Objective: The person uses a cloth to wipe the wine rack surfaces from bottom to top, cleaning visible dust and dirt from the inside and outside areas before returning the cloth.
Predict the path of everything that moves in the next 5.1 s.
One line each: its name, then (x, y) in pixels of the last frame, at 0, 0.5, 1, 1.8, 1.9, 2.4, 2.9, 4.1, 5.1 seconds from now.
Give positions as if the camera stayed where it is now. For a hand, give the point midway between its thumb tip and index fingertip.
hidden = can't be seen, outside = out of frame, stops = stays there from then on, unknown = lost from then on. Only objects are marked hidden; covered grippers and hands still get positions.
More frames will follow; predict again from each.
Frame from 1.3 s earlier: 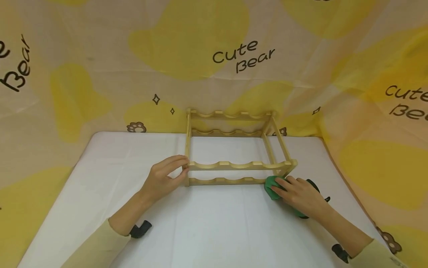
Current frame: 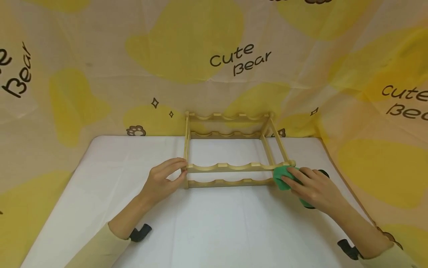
green cleaning cloth: (290, 182) (273, 180) (259, 178) (228, 178) (223, 177) (224, 178) (247, 179) (295, 179) (321, 177)
right hand: (284, 184) (266, 184) (254, 181) (220, 183) (215, 183) (218, 183) (241, 182) (289, 182) (312, 179)

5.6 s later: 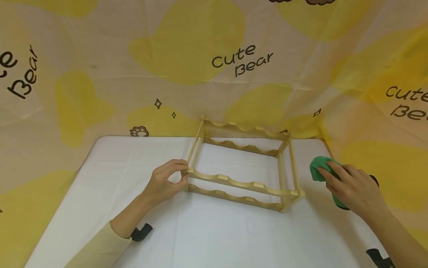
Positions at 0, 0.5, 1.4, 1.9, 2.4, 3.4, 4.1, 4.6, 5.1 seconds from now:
wooden wine rack: (242, 164) (246, 173) (244, 177) (245, 176) (243, 177) (240, 171) stops
green cleaning cloth: (328, 176) (336, 176) (337, 178) (338, 178) (338, 179) (333, 177) (332, 178) stops
left hand: (184, 173) (182, 169) (181, 155) (182, 150) (185, 142) (195, 126) (201, 139) (215, 177) (225, 216)
right hand: (321, 177) (328, 175) (330, 175) (331, 176) (331, 176) (325, 174) stops

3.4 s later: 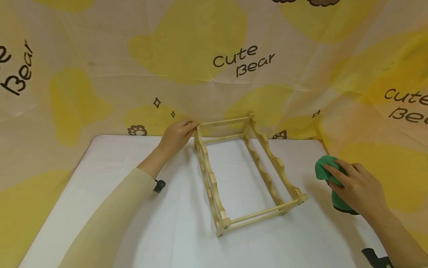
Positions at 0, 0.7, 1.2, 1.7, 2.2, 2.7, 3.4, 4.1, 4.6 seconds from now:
wooden wine rack: (241, 173) (242, 172) (242, 172) (242, 172) (241, 173) (238, 169) (235, 166) stops
green cleaning cloth: (334, 179) (333, 180) (333, 180) (332, 182) (331, 183) (329, 184) (323, 186) (314, 194) (299, 214)
left hand: (195, 126) (202, 140) (216, 178) (228, 219) (225, 221) (210, 213) (201, 205) stops
right hand: (326, 175) (326, 176) (326, 177) (325, 178) (325, 179) (324, 181) (318, 185) (310, 200) (293, 221)

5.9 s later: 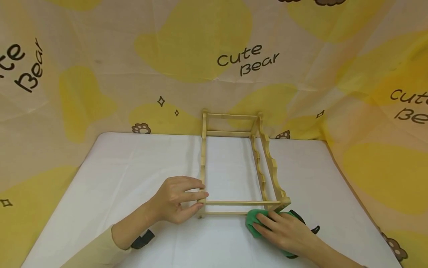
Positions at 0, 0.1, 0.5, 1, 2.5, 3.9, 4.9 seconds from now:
green cleaning cloth: (263, 226) (260, 225) (248, 225) (231, 224) (261, 228) (295, 221) (254, 216)
right hand: (256, 229) (253, 229) (241, 227) (222, 226) (255, 229) (291, 224) (247, 220)

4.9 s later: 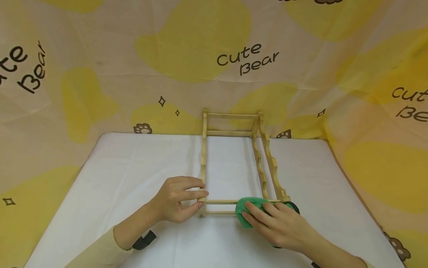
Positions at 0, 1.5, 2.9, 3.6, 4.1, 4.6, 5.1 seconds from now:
wooden wine rack: (237, 164) (238, 164) (238, 164) (242, 175) (244, 179) (243, 179) (238, 178)
green cleaning cloth: (254, 215) (258, 216) (313, 217) (326, 205) (328, 203) (330, 202) (331, 200)
left hand: (202, 199) (205, 200) (206, 202) (200, 206) (193, 196) (189, 184) (180, 174)
right hand: (247, 219) (252, 219) (304, 218) (317, 201) (320, 198) (323, 195) (324, 193)

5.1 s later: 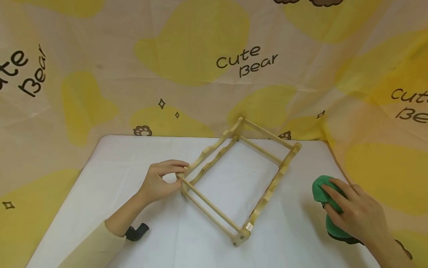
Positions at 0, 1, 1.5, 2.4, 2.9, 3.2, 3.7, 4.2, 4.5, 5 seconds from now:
wooden wine rack: (238, 179) (237, 169) (237, 166) stops
green cleaning cloth: (331, 202) (325, 201) (324, 200) (325, 201) (324, 202) (324, 201) (325, 198) (326, 193) (326, 188) (322, 181)
left hand: (180, 176) (176, 151) (178, 143) (201, 183) (213, 204) (210, 204) (208, 204) (196, 202) (191, 198) (183, 188)
right hand: (324, 195) (318, 194) (317, 193) (318, 194) (317, 194) (317, 194) (318, 191) (320, 184) (322, 179) (318, 171)

